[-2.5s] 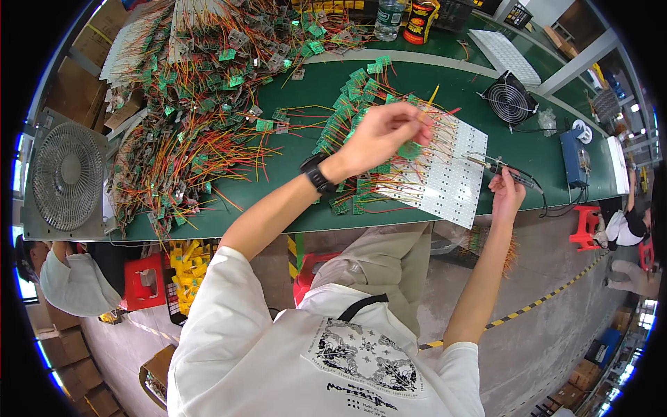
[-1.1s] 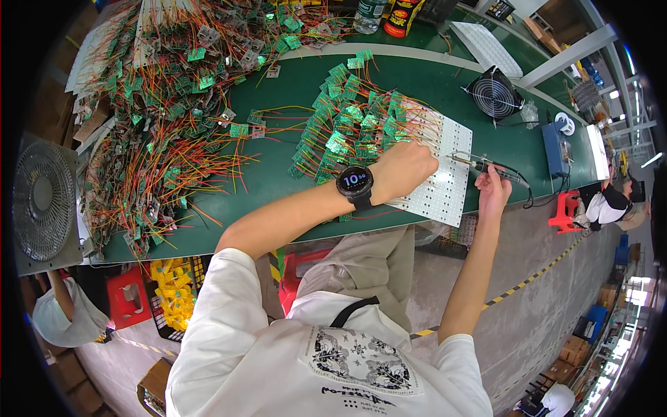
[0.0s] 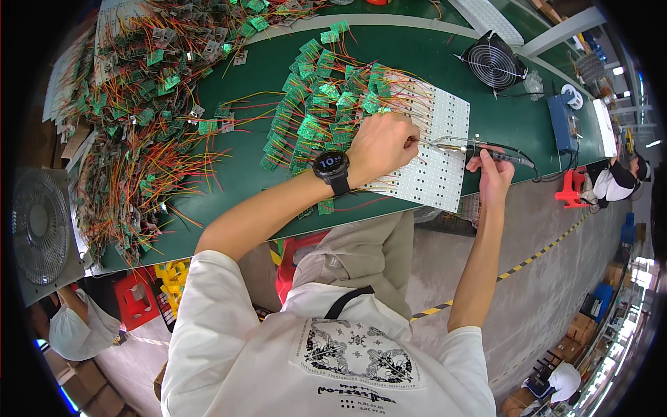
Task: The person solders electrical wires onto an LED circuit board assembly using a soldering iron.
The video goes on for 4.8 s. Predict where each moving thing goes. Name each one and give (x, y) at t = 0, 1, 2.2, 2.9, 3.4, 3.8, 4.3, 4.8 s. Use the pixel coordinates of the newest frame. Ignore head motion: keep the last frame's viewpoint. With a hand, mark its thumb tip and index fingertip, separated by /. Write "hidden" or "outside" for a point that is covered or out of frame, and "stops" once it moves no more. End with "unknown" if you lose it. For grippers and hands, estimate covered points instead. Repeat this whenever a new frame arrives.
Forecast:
small green circuit board with wires: (208, 126) (208, 126) (208, 126) (208, 126) (208, 126) (208, 126) (211, 110) (204, 97)
left hand: (412, 145)/(410, 140) (413, 144)/(411, 139) (421, 146)/(415, 142) (419, 145)/(414, 142) (419, 144)/(413, 141) (426, 146)/(426, 129) (226, 108)/(226, 93) (220, 94)/(217, 91)

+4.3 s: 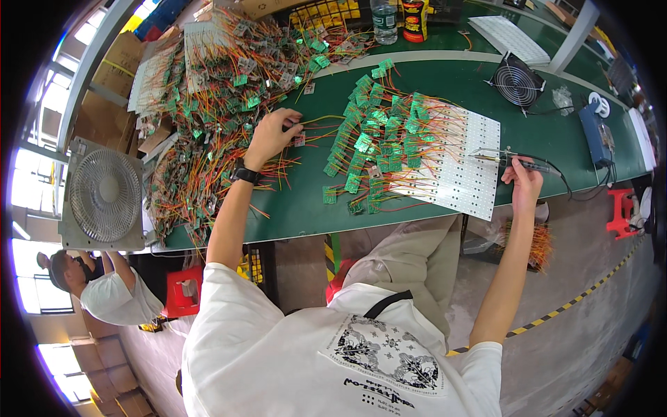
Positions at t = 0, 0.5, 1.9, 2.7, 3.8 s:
small green circuit board with wires: (287, 127) (283, 113) hidden hidden hidden
left hand: (298, 127)/(298, 116) (295, 112)/(293, 110) (447, 168)/(447, 165) (446, 164)/(445, 161) (456, 189)/(445, 178)

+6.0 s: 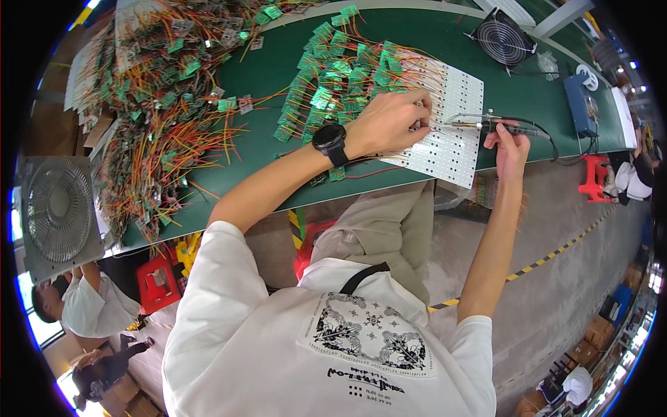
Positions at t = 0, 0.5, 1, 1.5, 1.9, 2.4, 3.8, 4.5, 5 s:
soldering iron: (498, 126) (504, 124) (499, 95) (495, 95) (493, 95) (492, 95) (493, 95) stops
white LED circuit panel: (440, 122) (439, 120) (434, 100) stops
small green circuit board with wires: (227, 104) (227, 104) (227, 104) (227, 104) (231, 104) (197, 78) (331, 85) hidden hidden
left hand: (423, 130)/(419, 126) (414, 212)/(420, 181) (429, 197)/(431, 163) (223, 115)/(221, 108) (228, 107)/(229, 95) (194, 77)/(191, 68) (325, 91)/(325, 83) (440, 118)/(434, 113) (425, 115)/(420, 112)
right hand: (500, 126)/(496, 121) (503, 120)/(499, 116) (495, 89)/(492, 85) (491, 90)/(488, 88) (490, 90)/(485, 89) (489, 91)/(485, 89) (491, 93)/(488, 91) stops

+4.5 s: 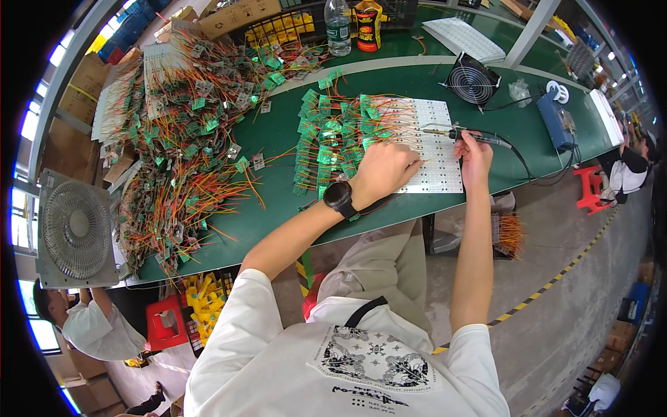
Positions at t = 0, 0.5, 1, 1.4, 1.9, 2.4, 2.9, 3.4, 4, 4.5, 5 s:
soldering iron: (467, 134) (470, 135) (475, 146) (477, 149) (475, 152) (473, 155) (474, 154) (477, 151) (476, 154) stops
left hand: (419, 163)/(415, 160) (407, 162)/(403, 160) (424, 162)/(425, 167) (413, 164)/(411, 162) (410, 167)/(405, 168) (409, 167)/(405, 168) (408, 166)/(403, 168) (420, 167)/(413, 163) (413, 165)/(409, 163) stops
right hand: (465, 133)/(463, 133) (467, 134)/(465, 132) (479, 143)/(475, 140) (474, 147)/(471, 145) (473, 152)/(471, 149) (473, 152)/(471, 147) (476, 152)/(473, 148) (478, 150)/(475, 146) (474, 152)/(472, 149) stops

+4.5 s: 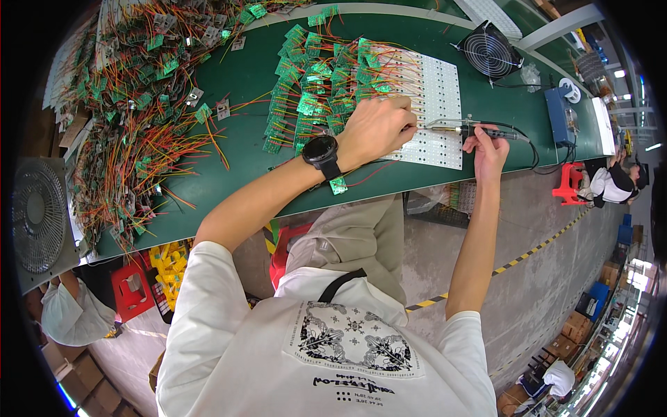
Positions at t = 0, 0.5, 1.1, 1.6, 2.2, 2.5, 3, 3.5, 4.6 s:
small green circuit board with wires: (203, 113) (203, 113) (203, 113) (203, 113) (186, 122) (305, 145) hidden hidden hidden
left hand: (411, 129)/(407, 126) (411, 130)/(406, 127) (418, 127)/(413, 115) (203, 119)/(220, 102) (198, 120)/(195, 114) (309, 134)/(315, 131) (429, 145)/(430, 147) (426, 133)/(427, 132) (406, 133)/(403, 131)

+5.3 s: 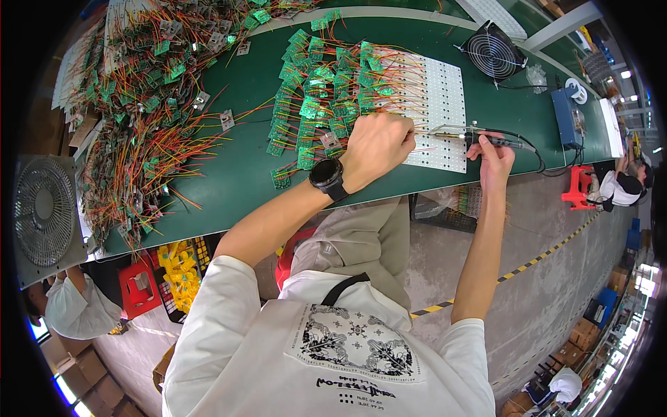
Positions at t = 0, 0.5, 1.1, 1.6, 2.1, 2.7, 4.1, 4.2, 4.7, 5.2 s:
small green circuit board with wires: (226, 120) (226, 120) (226, 120) (226, 120) (226, 120) (226, 120) (211, 123) (217, 128) (346, 153) hidden
left hand: (408, 135)/(406, 132) (424, 141)/(416, 138) (415, 142)/(411, 139) (409, 139)/(407, 137) (410, 140)/(407, 137) (410, 140)/(408, 136) (199, 112)/(216, 102) (209, 114)/(223, 106) (373, 144)/(379, 139) (425, 129)/(429, 125)

